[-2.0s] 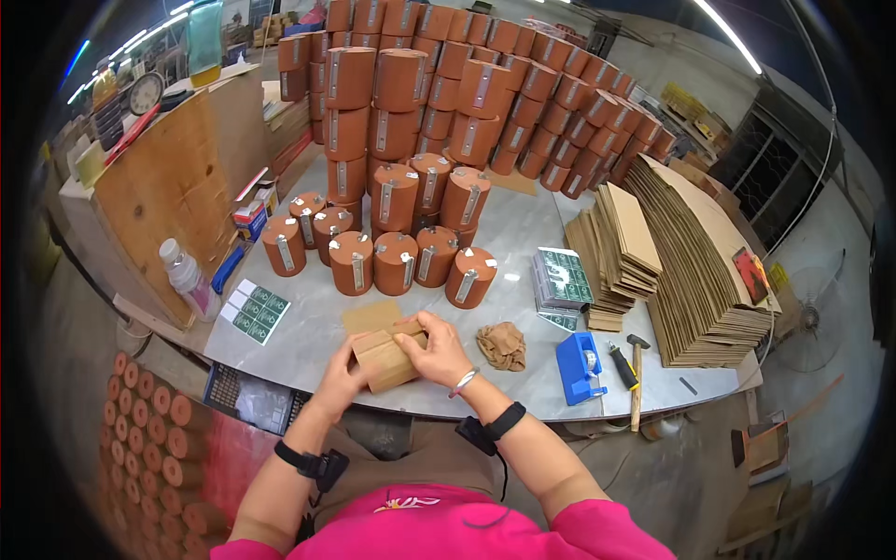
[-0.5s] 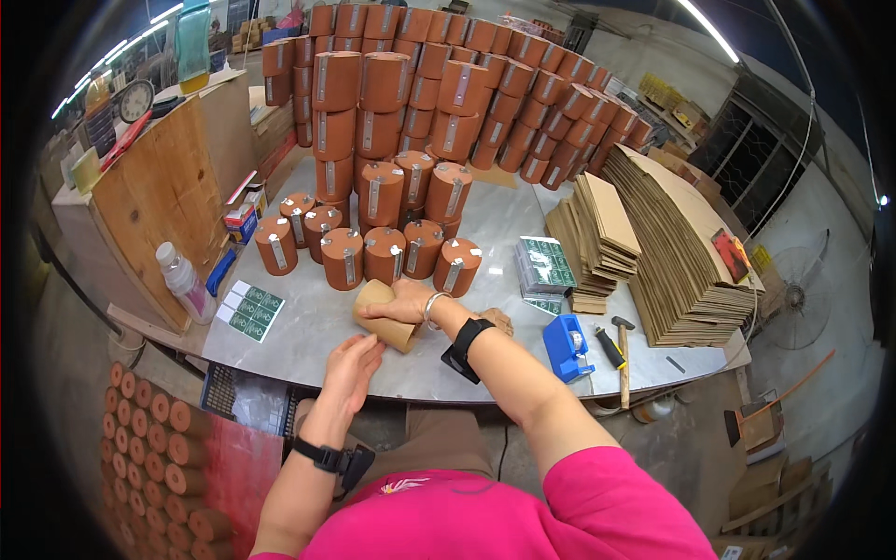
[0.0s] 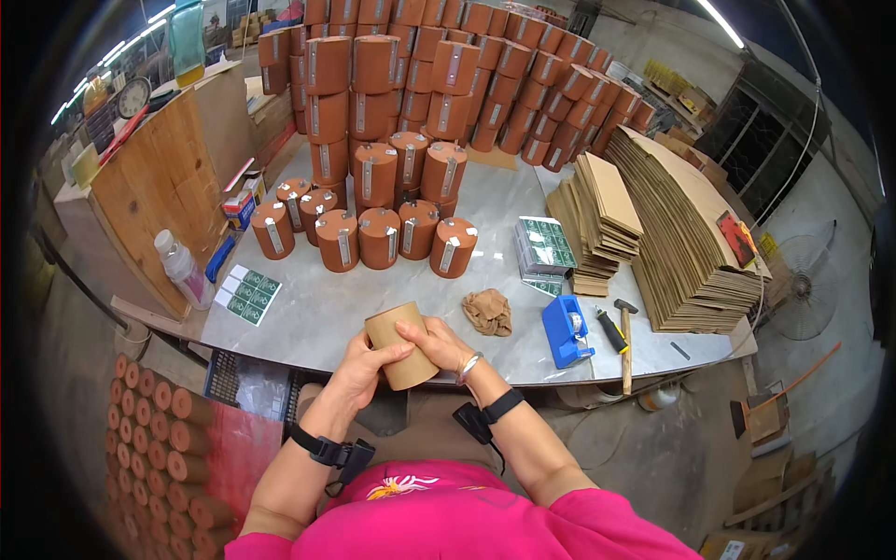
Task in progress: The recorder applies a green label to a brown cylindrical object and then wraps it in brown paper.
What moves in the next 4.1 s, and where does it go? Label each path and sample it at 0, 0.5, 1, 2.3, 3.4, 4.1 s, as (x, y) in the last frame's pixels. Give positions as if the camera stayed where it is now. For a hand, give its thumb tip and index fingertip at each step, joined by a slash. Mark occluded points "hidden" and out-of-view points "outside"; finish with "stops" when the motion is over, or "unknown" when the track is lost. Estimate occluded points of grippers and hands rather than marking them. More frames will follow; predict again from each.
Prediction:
paper-wrapped brown cylinder: (402, 346) (400, 319) (405, 332) (395, 349) (396, 346) (430, 345)
left hand: (407, 346)/(399, 324) (415, 361)/(381, 308) (415, 365)/(386, 312) (363, 347)/(361, 346) (343, 343)/(342, 347) (442, 351)/(427, 322)
right hand: (395, 328)/(392, 329) (387, 358)/(401, 306) (393, 366)/(404, 313) (418, 357)/(429, 348) (410, 346)/(419, 329) (421, 385)/(461, 357)

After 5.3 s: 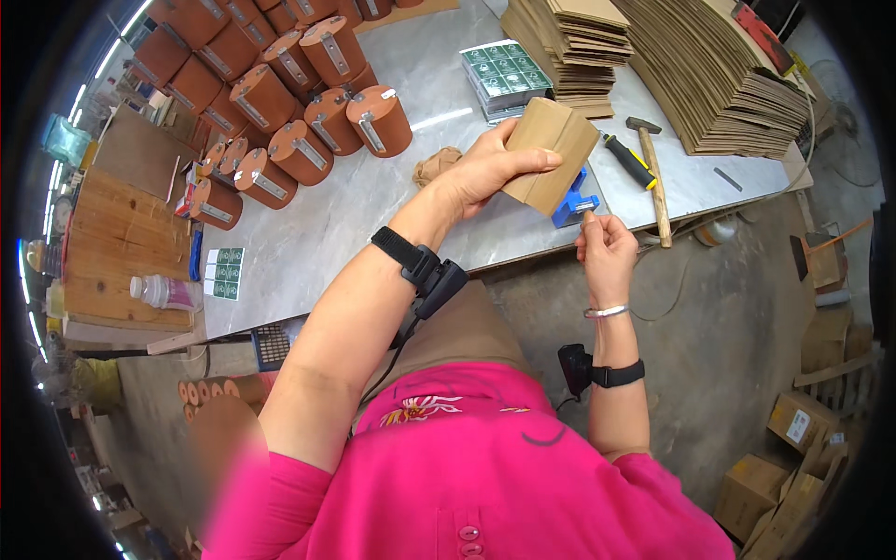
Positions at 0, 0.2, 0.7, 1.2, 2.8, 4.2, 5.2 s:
paper-wrapped brown cylinder: (549, 154) (549, 158) (529, 186) (447, 270) (279, 452) stops
brown cylinder with metal strips: (379, 120) (379, 120) (379, 120) (379, 120) (379, 120) (376, 236) (371, 227)
crumpled brown rag: (435, 167) (435, 167) (435, 167) (435, 167) (437, 178) (318, 219) (394, 280)
left hand: (560, 158)/(548, 127) (559, 166)/(543, 131) (548, 217)/(523, 148) (469, 279)/(488, 194) (299, 432)/(298, 419) (401, 259)/(351, 205) (391, 265)/(336, 208)
right hand: (586, 217)/(580, 233) (580, 229)/(580, 246) (546, 196)/(555, 213) (483, 253)/(510, 190) (475, 184)/(468, 160) (346, 203)/(336, 192) (403, 275)/(374, 205)

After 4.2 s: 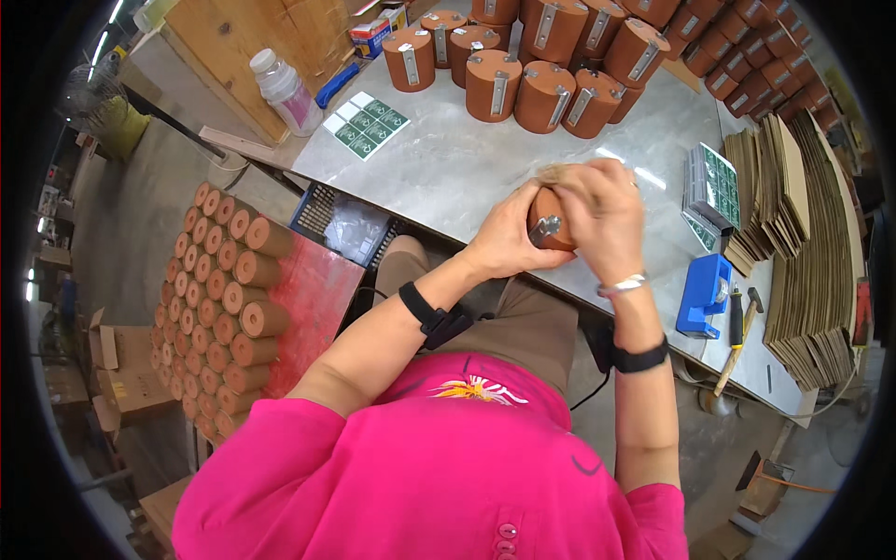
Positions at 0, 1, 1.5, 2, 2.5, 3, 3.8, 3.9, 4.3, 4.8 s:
brown cylinder with metal strips: (552, 220) (563, 214) (568, 211) (566, 212) (568, 211) (566, 203) (574, 204) stops
crumpled brown rag: (563, 178) (572, 279) (605, 271) (633, 241) (639, 255) stops
black and yellow screwdriver: (736, 318) (736, 318) (736, 318) (736, 318) (736, 318) (739, 316) (682, 238) (659, 223) (644, 210) (638, 209)
left hand: (569, 259)/(558, 180) (560, 257)/(563, 177) (557, 253)/(567, 204) (552, 248)/(552, 202) (550, 244)/(547, 205) (556, 238)/(584, 204) (568, 245)/(585, 209) (569, 246)/(587, 210) stops
right hand: (584, 184)/(585, 169) (569, 276)/(600, 207) (592, 267)/(634, 214) (625, 253)/(659, 230) (602, 272)/(630, 239) (739, 314)/(749, 306) (697, 251)/(704, 228) (674, 232)/(682, 211) (660, 214)/(666, 192) (656, 215)/(663, 189)

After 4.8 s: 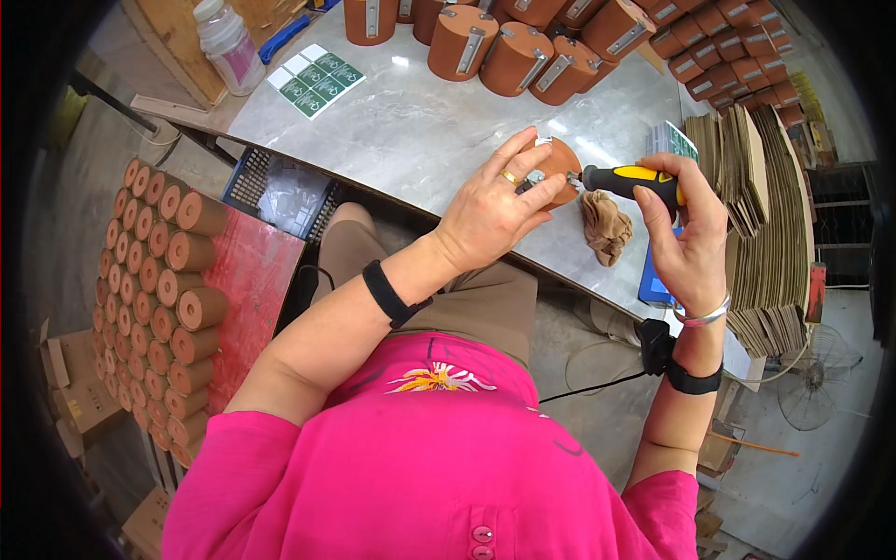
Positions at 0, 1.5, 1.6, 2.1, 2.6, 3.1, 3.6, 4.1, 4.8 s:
brown cylinder with metal strips: (552, 172) (552, 171) (553, 170) (555, 172) (536, 171) (515, 168) (507, 174) stops
crumpled brown rag: (606, 227) (606, 227) (606, 227) (606, 227) (606, 227) (601, 209) (486, 202) (612, 239) (622, 267)
black and yellow screwdriver: (630, 182) (604, 164) (607, 164) (687, 241) (685, 283) (689, 301) stops
left hand: (540, 219)/(562, 183) (539, 213)/(559, 178) (540, 213)/(560, 178) (560, 209)/(575, 184) (541, 211)/(520, 128) (482, 116)/(528, 141) (470, 135)/(523, 149) (461, 115)/(530, 142) (449, 126)/(490, 129)
right hand: (642, 190)/(651, 164) (639, 170)/(627, 169) (645, 173)/(632, 170) (694, 266)/(698, 257) (689, 286)/(693, 290) (605, 218)/(617, 199) (503, 220)/(493, 196) (623, 232)/(637, 212) (483, 238)/(539, 169)

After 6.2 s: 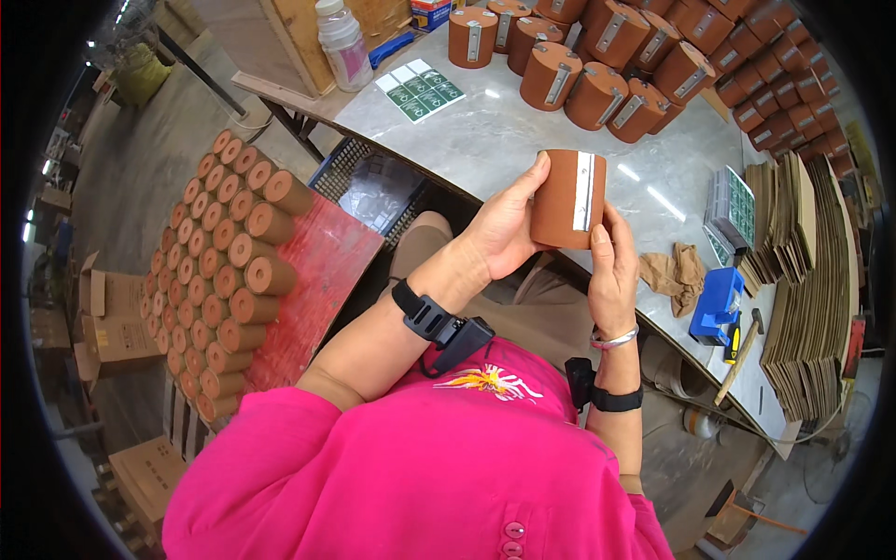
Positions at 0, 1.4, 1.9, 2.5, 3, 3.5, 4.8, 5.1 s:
brown cylinder with metal strips: (568, 199) (634, 213) (622, 206) stops
sheet of green labels: (420, 90) (428, 93) (469, 130) (518, 195) (513, 199) (513, 210) (422, 92) (422, 92)
single green label: hidden hidden hidden hidden hidden (542, 260) (563, 210) (579, 222)
left hand: (539, 154)/(579, 169) (456, 117)/(430, 92) (483, 175)/(483, 163) (526, 216)/(532, 198) (530, 227)/(538, 211) (531, 243)/(532, 241) (560, 207)/(560, 222) (571, 211)/(569, 226)
right hand: (597, 228)/(602, 200) (604, 222)/(655, 200) (629, 219)/(645, 199) (557, 219)/(553, 230) (545, 242)/(559, 223) (555, 250)/(558, 242) (565, 236)/(576, 228) (598, 230)/(601, 232)

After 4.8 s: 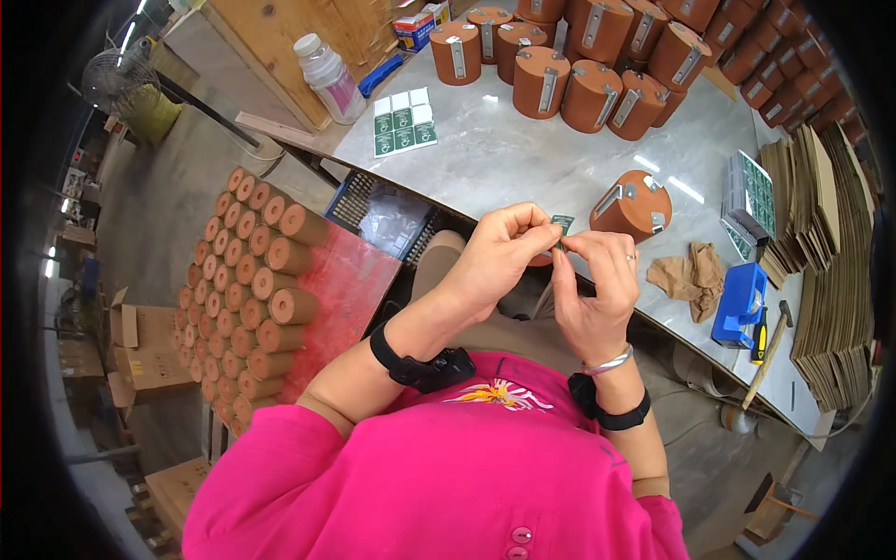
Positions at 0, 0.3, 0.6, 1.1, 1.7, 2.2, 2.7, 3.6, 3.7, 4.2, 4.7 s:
brown cylinder with metal strips: (631, 207) (631, 207) (631, 207) (627, 246) (616, 253) (614, 253) (591, 259) (552, 267) (572, 268) (521, 208) (583, 217)
single green label: (560, 227) (578, 237) (659, 261) (664, 276) (635, 261) (627, 256) (596, 248) (549, 268) (577, 267) (545, 223) hidden
brown paper strip: hidden hidden hidden hidden hidden hidden hidden (720, 189) (623, 248) (566, 226) (563, 248)
left hand: (556, 224)/(558, 240) (568, 227)/(569, 243) (605, 247)/(590, 190) (628, 211)/(641, 216) (611, 203)/(636, 221) (627, 234)/(630, 221) (588, 256)/(608, 257) (534, 268)/(572, 234) (567, 270)/(593, 241) (537, 232)/(519, 156) (573, 253)/(579, 184)
right hand: (565, 253)/(574, 245) (598, 244)/(603, 245) (672, 258)/(665, 268) (684, 271)/(676, 280) (653, 251)/(645, 263) (653, 244)/(671, 236) (737, 257)/(761, 243) (714, 288)/(764, 260) (599, 346)/(662, 305) (599, 313)/(591, 275) (597, 315)/(589, 276)

